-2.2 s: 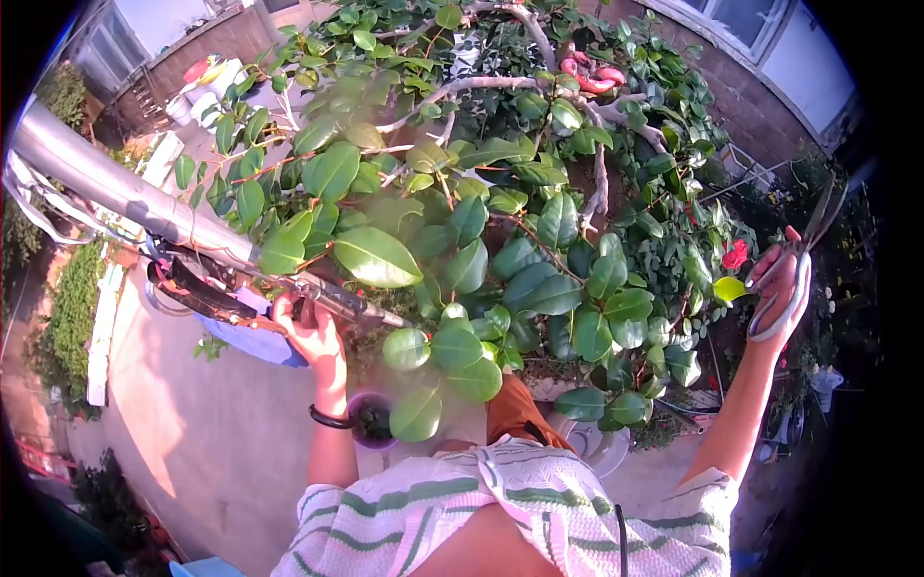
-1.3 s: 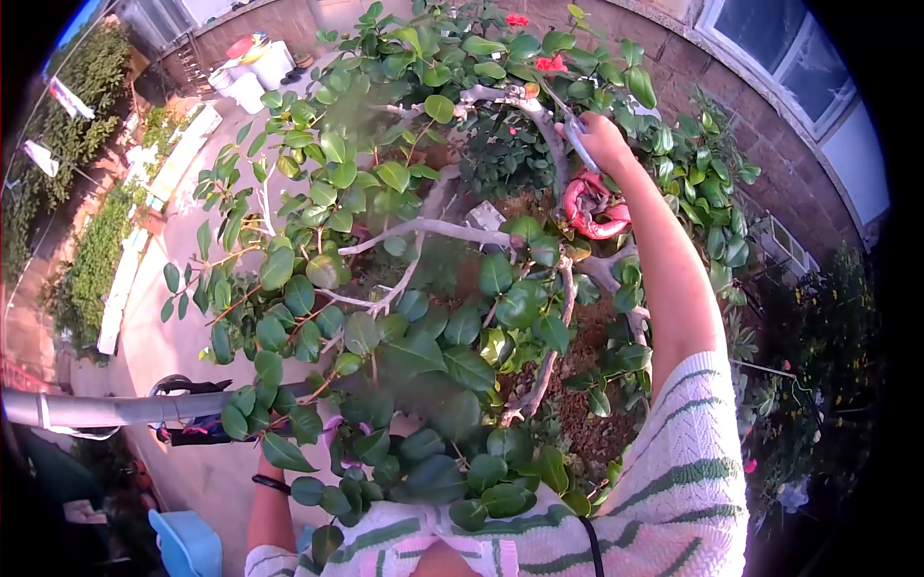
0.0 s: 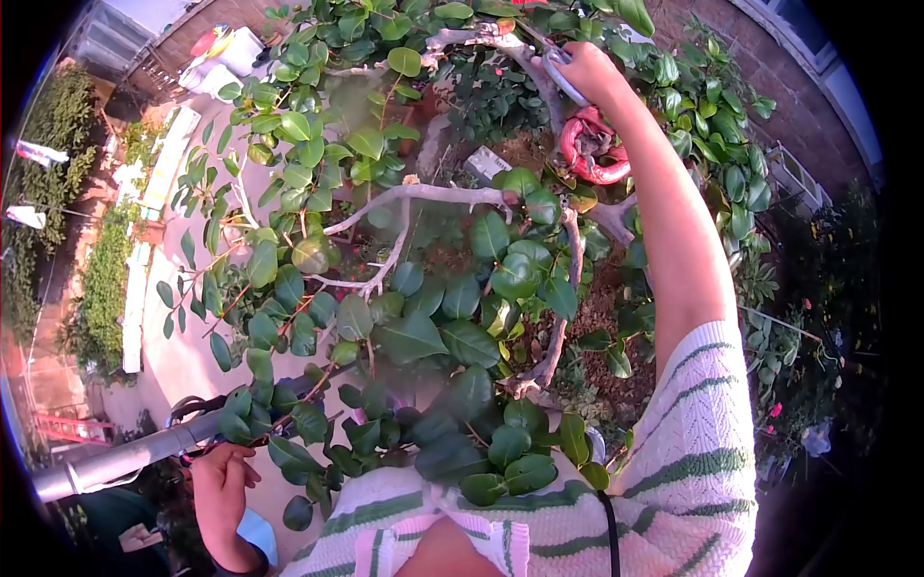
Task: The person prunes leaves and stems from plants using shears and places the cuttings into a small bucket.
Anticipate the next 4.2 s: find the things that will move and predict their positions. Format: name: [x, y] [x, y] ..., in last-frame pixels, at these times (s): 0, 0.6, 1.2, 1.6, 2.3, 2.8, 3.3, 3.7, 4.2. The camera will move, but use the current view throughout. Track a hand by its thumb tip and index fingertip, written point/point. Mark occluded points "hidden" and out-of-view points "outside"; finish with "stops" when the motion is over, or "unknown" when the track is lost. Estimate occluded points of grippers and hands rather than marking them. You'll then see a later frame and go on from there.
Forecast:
metal pruning shears: [550, 56] [549, 61] [536, 50] [531, 41] [534, 46] [524, 42] [569, 64] [558, 77] [565, 51]
left hand: [234, 454]/[251, 456] [518, 49]/[526, 36] outside outside outside outside outside outside [460, 3]/outside
right hand: [536, 63]/[563, 60] [539, 69]/[565, 68] [533, 56]/[553, 54] [535, 51]/[547, 46] [531, 56]/[555, 55] [534, 46]/[543, 43] [555, 69]/[585, 62] [541, 88]/[569, 84] [541, 40]/[548, 69]

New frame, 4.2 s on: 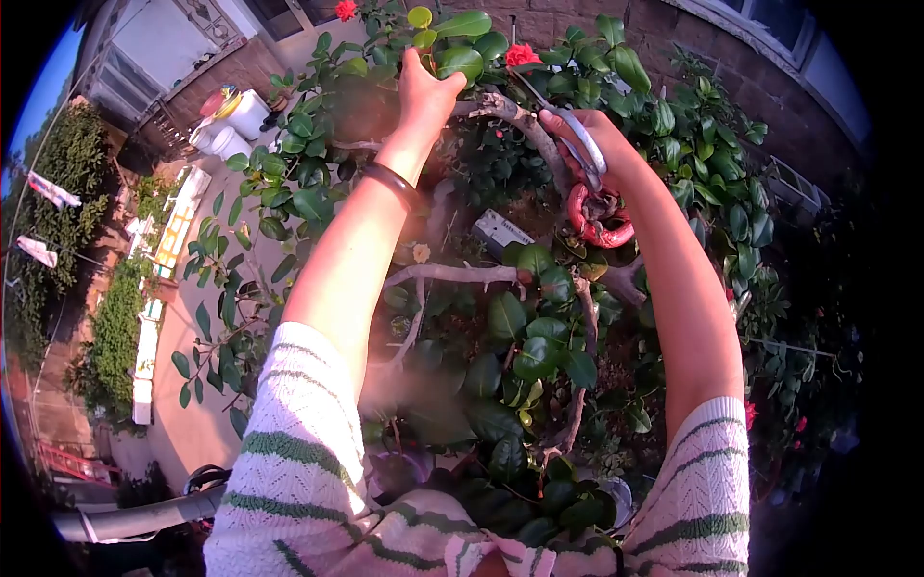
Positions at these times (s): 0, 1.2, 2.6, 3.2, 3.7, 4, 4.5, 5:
metal pruning shears: [566, 118] [569, 112] [537, 131] [597, 155] [585, 175] [564, 142] [508, 113] [491, 112]
bunch of leafy cuttings: [445, 42] [499, 54] [505, 52] [415, 39] [431, 68] [492, 52] [382, 57] [404, 56]
left hand: [460, 75]/[434, 52] [505, 78]/[486, 62] [510, 70]/[493, 57] [429, 49]/[421, 43] [437, 80]/[439, 74] [497, 77]/[494, 66] [399, 66]/[400, 64] [413, 60]/[414, 55]
right hand: [542, 110]/[550, 138] [574, 94]/[549, 129] [533, 145]/[555, 138] [581, 162]/[597, 173] [572, 193]/[600, 173] [548, 160]/[580, 135] [489, 134]/[528, 106] [492, 134]/[518, 104]

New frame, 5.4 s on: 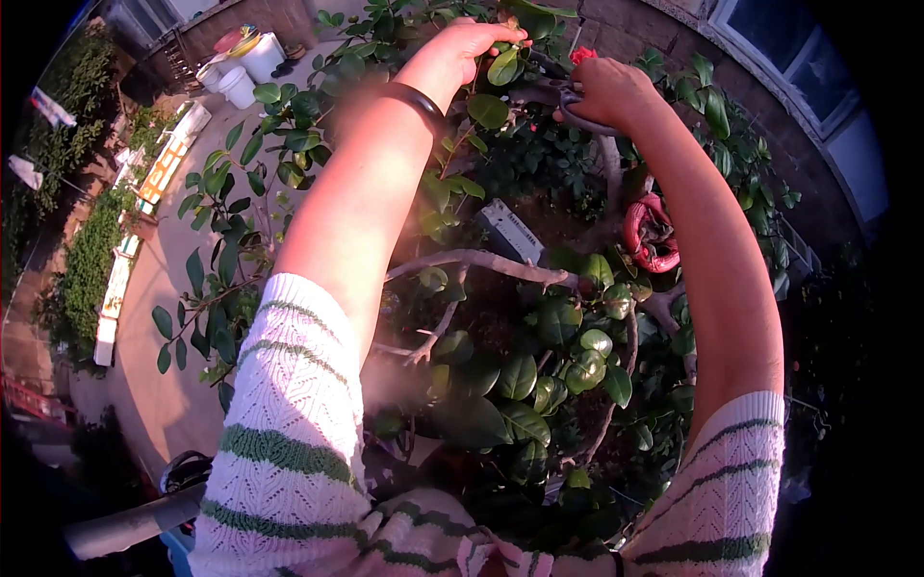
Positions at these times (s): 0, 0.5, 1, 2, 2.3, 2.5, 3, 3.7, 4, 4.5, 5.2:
metal pruning shears: [569, 92] [589, 93] [679, 193] [638, 125] [598, 99] [590, 92] [560, 87] [583, 84] [696, 183] [655, 266] [722, 309]
bunch of leafy cuttings: [517, 26] [504, 15] [334, 56] [537, 13] [521, 17] [524, 15] [532, 16] outside [275, 78] [250, 89] [683, 120]
left hand: [523, 37]/[525, 32] [502, 8]/[498, 10] [345, 65]/[341, 67] [523, 20]/[521, 22] [510, 12]/[510, 16] [517, 12]/[515, 14] [528, 27]/[516, 18] outside [287, 76]/[289, 82] [255, 95]/[263, 92] [664, 137]/[665, 115]
right hand: [564, 114]/[589, 90] [586, 107]/[606, 84] [665, 208]/[675, 195] [619, 148]/[648, 123] [585, 122]/[611, 97] [583, 111]/[608, 91] [549, 102]/[575, 84] [574, 108]/[604, 83] [679, 199]/[694, 178] [641, 297]/[661, 251] [706, 332]/[723, 299]

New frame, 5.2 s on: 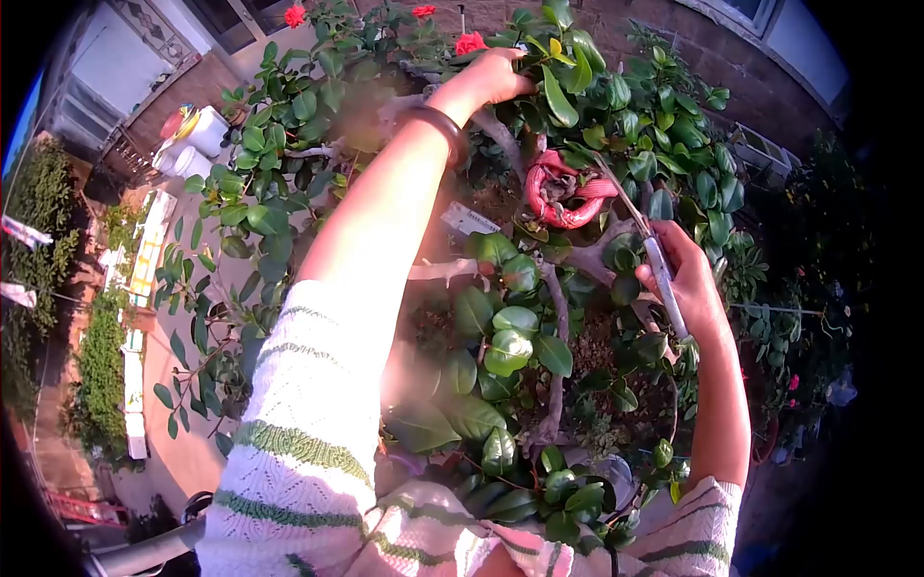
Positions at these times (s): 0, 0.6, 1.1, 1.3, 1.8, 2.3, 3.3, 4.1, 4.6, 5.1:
metal pruning shears: [650, 242] [629, 202] [532, 122] [538, 127] [514, 114] [510, 114] [565, 121] [551, 103] [557, 98] [551, 108]
bunch of leafy cuttings: [554, 65] [479, 33] [480, 34] [473, 34] [479, 35] [460, 7] [535, 29] [518, 22] stops
left hand: [538, 91]/[537, 68] [470, 28]/[469, 37] [460, 17]/[465, 27] [449, 16]/[451, 27] [461, 19]/[455, 25] [468, 25]/[468, 29] [533, 50]/[482, 13] [501, 24]/[463, 11] [502, 23]/[464, 16] [515, 43]/[475, 20]
right hand: [636, 274]/[649, 232] [615, 229]/[636, 199] [518, 139]/[548, 123] [524, 141]/[549, 125] [499, 130]/[530, 113] [511, 124]/[528, 117] [565, 131]/[585, 121] [536, 113]/[567, 105] [558, 107]/[576, 92] [555, 127]/[562, 94]

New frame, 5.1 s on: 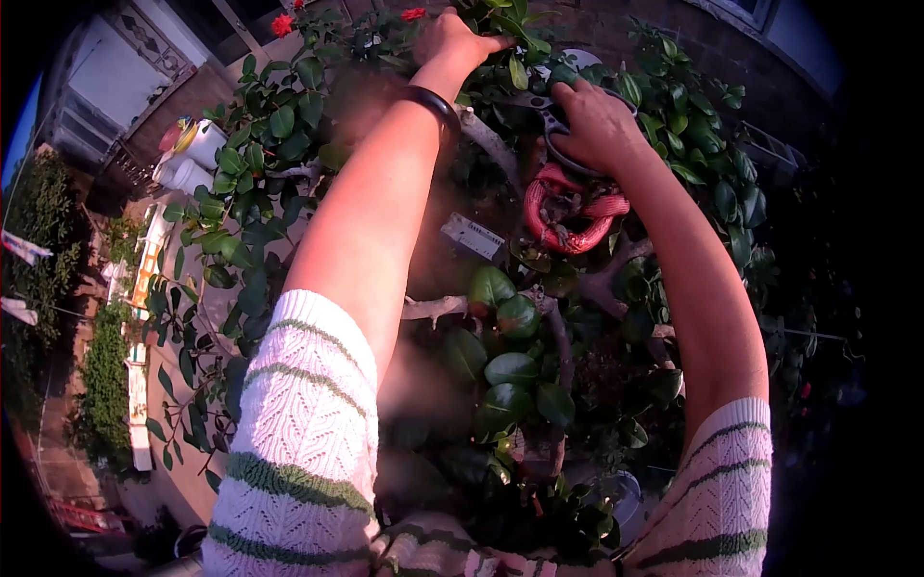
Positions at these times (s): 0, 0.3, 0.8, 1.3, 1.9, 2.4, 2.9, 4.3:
metal pruning shears: [552, 114] [542, 126] [598, 100] [585, 93] [534, 100] [532, 115] [553, 95] [688, 146]
bunch of leafy cuttings: [504, 20] [520, 27] [420, 1] outside [522, 26] [544, 43] [484, 1] [429, 51]
left hand: [507, 41]/[461, 17] [506, 53]/[471, 31] [437, 6]/[412, 12] [433, 7]/[410, 12] [523, 62]/[476, 24] [515, 65]/[504, 48] [467, 23]/[445, 13] [438, 95]/[438, 71]
right hand: [556, 136]/[563, 97] [554, 148]/[557, 109] [589, 121]/[615, 97] [587, 110]/[609, 93] [535, 114]/[552, 99] [533, 127]/[550, 113] [541, 119]/[571, 104] [687, 161]/[703, 157]

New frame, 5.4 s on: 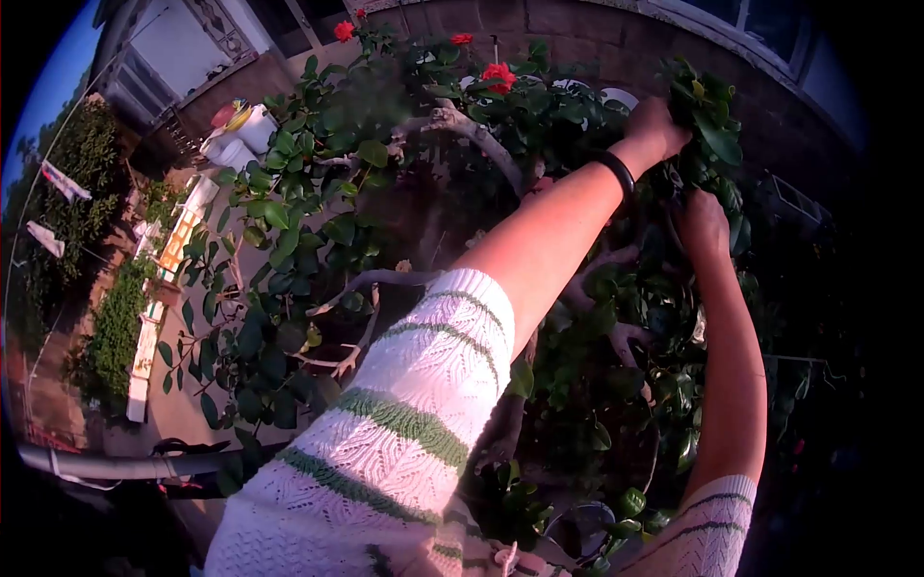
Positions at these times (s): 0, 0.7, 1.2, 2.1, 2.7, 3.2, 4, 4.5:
metal pruning shears: [677, 193] [689, 214] [688, 227] [685, 229] [772, 230] hidden outside [421, 549]
bunch of leafy cuttings: [700, 111] [360, 33] [75, 253] [122, 228] [150, 285] outside [306, 536] [354, 497]
left hand: [691, 133]/[677, 116] [358, 39]/[361, 36] [86, 245]/[78, 243] [124, 216]/[116, 214] [93, 258]/[85, 246] unknown
right hand: [673, 205]/[690, 204] [674, 226]/[705, 210] [673, 236]/[702, 223] [671, 236]/[700, 228] [745, 246]/[786, 228] unknown

